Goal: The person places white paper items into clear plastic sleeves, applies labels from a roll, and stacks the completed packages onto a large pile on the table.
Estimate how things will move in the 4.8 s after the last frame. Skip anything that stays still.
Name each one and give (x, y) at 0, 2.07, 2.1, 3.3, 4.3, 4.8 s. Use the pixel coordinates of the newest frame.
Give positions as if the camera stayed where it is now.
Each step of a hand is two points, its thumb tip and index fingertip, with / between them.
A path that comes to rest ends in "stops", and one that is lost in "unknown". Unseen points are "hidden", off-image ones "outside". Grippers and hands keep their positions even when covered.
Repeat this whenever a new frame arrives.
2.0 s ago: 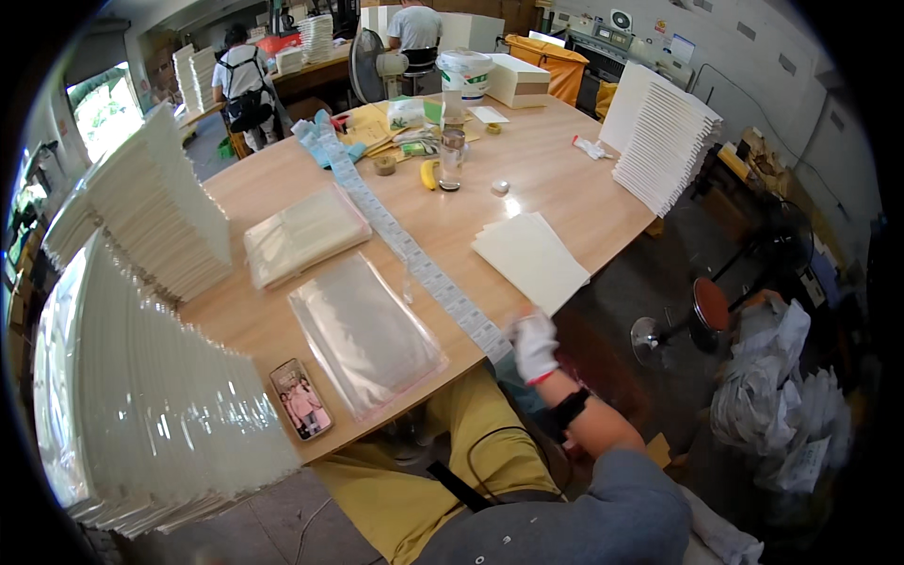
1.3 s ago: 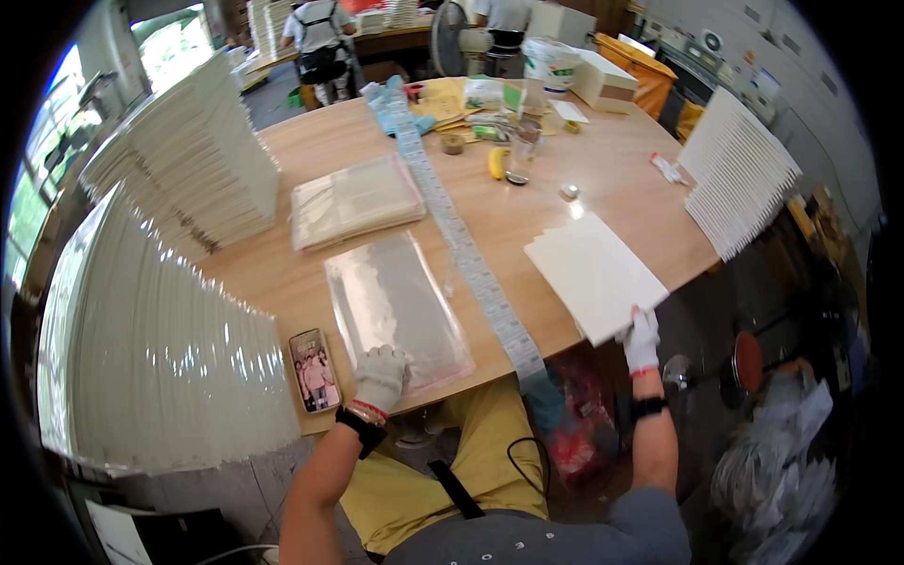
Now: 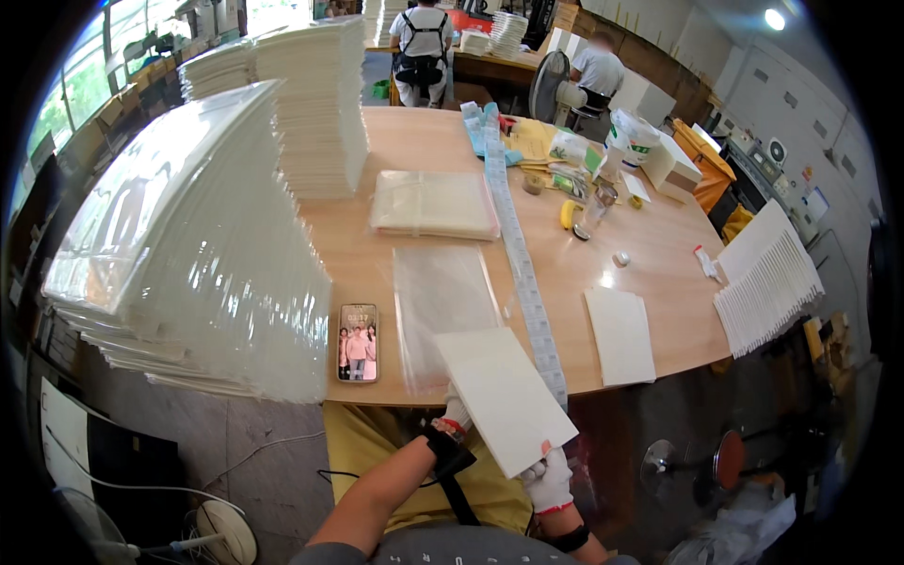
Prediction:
white paper pad: (504, 398) (474, 367) (474, 368) (465, 363) (472, 361) (161, 107)
clear plastic sleeve: (449, 316) (472, 369) (471, 370) (465, 363) (472, 361) (161, 107)
long strip of labels: (517, 257) (517, 257) (517, 257) (530, 279) (519, 260) (519, 260)
small barcode label: hidden hidden hidden (584, 391) (484, 318) outside
left hand: (481, 405)/(484, 390) (419, 429)/(412, 426) (418, 426)/(410, 426) (541, 395)/(538, 402) (443, 409)/(445, 387) (35, 267)/(51, 210)
right hand: (545, 444)/(543, 443) (523, 420)/(524, 420) (523, 417)/(524, 419) (582, 389)/(584, 381) (522, 377)/(530, 366) (293, 163)/(274, 150)

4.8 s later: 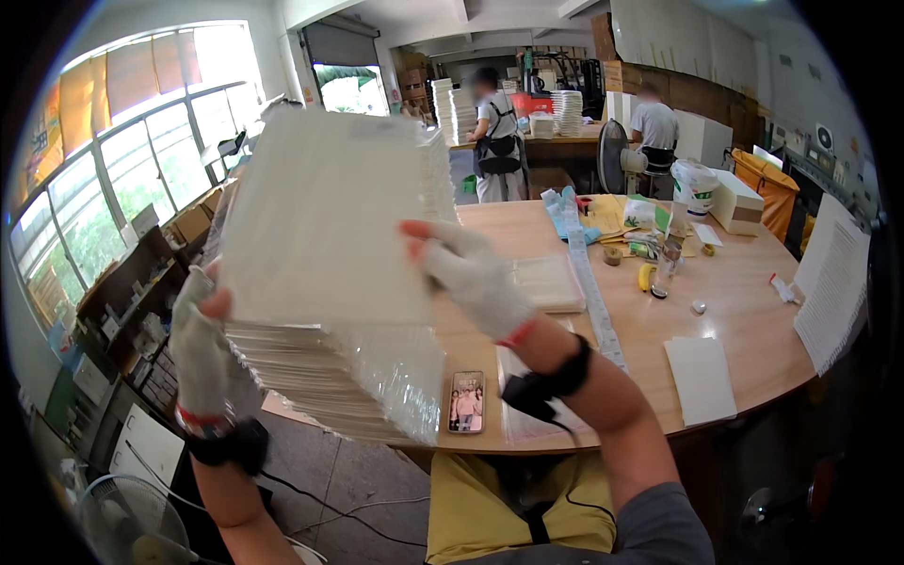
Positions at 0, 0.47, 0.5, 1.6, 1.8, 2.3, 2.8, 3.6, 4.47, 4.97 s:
white paper pad: (332, 219) (306, 254) stops
white paper pad: (701, 379) (701, 379) (701, 379) (702, 371) (706, 370) (599, 450) (586, 428) (564, 406) stops
clear plastic sleeve: (332, 219) (306, 254) stops
clear plastic sleeve: (537, 395) (537, 395) (537, 395) (537, 395) (576, 347) (539, 357) (514, 370) (559, 397) (569, 410) (573, 407)
left hand: (228, 295)/(235, 266) (216, 298)/(224, 285) (217, 307)/(222, 293) (532, 432)/(531, 424) (532, 419)/(529, 418) (522, 410)/(519, 400) (557, 416)/(559, 410) (551, 486)/(552, 483) (510, 484)/(514, 481) (520, 477)/(517, 472)
right hand: (424, 257)/(409, 250) (424, 328)/(409, 318) (458, 355)/(445, 347) (726, 400)/(721, 403) (726, 402)/(724, 403) (643, 474)/(638, 467) (621, 467)/(617, 472) (590, 459)/(581, 462) (699, 499)/(704, 500) (610, 460)/(608, 461)

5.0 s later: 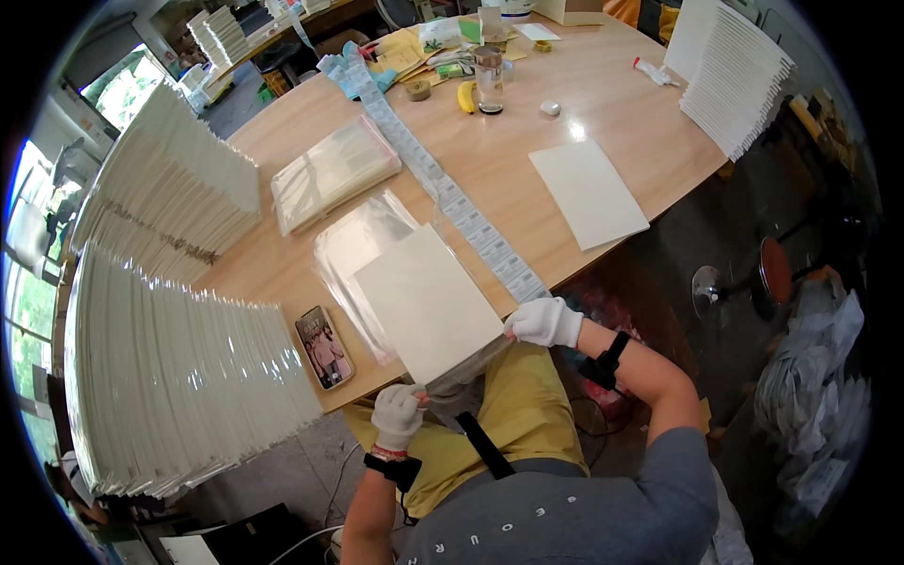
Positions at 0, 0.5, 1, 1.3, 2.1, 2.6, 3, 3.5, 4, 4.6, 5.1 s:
white paper pad: (428, 301) (438, 315) (428, 311) (431, 311) (437, 319) (417, 304) hidden (80, 360) stops
white paper pad: (589, 194) (589, 194) (589, 194) (589, 194) (589, 194) (589, 194) (589, 194) (589, 194) (592, 195) (558, 282) (496, 322)
clear plastic sleeve: (431, 307) (438, 315) (428, 311) (431, 311) (437, 319) (417, 304) hidden (80, 360) stops
clear plastic sleeve: (356, 251) (356, 251) (356, 251) (356, 251) (356, 251) (356, 251) (356, 251) (356, 251) (356, 251) (385, 272) (382, 271)
long strip of labels: (445, 191) (445, 191) (430, 196) (438, 192) (385, 181) stops
small barcode label: hidden hidden (532, 322) (546, 303) (431, 267) (392, 247) hidden hidden hidden hidden hidden
left hand: (426, 397)/(420, 396) (407, 385)/(419, 383) (491, 318)/(499, 321) (523, 300)/(516, 312) (439, 395)/(440, 390) (405, 384)/(403, 379) unknown
right hand: (514, 336)/(513, 336) (520, 323)/(526, 318) (544, 301)/(550, 303) (567, 310)/(566, 305) (433, 257)/(437, 247) (500, 307)/(485, 284) (49, 343)/(50, 325) (286, 307)/(279, 299) (622, 224)/(633, 230) (631, 296)/(619, 278) (562, 330)/(557, 325)

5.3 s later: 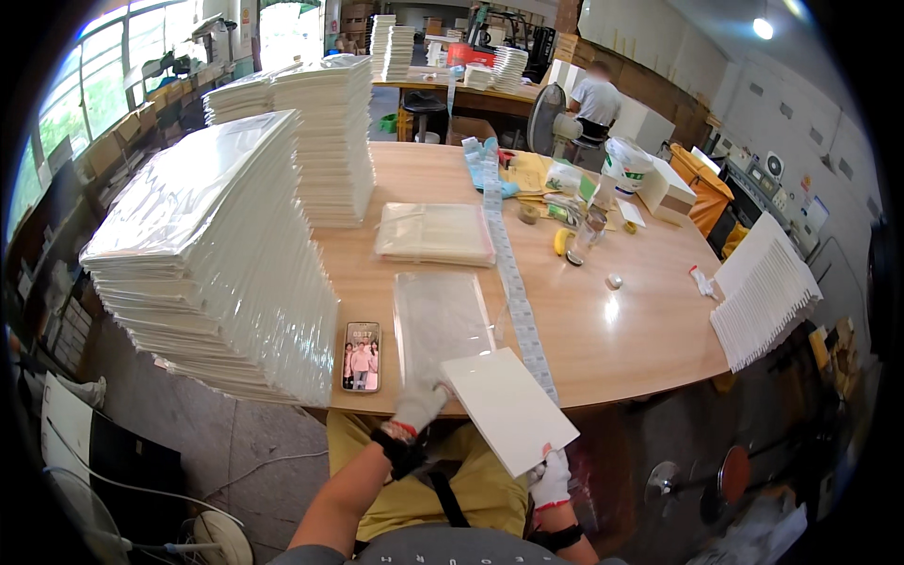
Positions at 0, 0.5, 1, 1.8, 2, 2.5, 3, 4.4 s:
white paper pad: (508, 411) (481, 413) (472, 368) (469, 370) (473, 369) (465, 380) (474, 378) (469, 384)
clear plastic sleeve: (445, 333) (448, 339) (472, 367) (475, 375) (480, 373) (476, 374) (483, 374) (473, 376)
long strip of labels: (506, 266) (506, 266) (506, 266) (506, 266) (506, 266) (506, 266) (534, 298) (511, 267)
small barcode label: hidden hidden hidden hidden hidden hidden (539, 415) (485, 343)
left hand: (443, 385)/(441, 388) (472, 452)/(479, 442) (452, 447)/(450, 441) (405, 445)/(409, 437) (411, 431)/(422, 419) (417, 428)/(406, 434) (445, 424)/(441, 424) (435, 438)/(437, 441)
right hand: (547, 445)/(546, 441) (506, 463)/(503, 458) (493, 433)/(488, 428) (592, 468)/(596, 466) (535, 441)/(537, 427) (511, 422)/(517, 424) (550, 418)/(557, 419) (499, 340)/(510, 334)

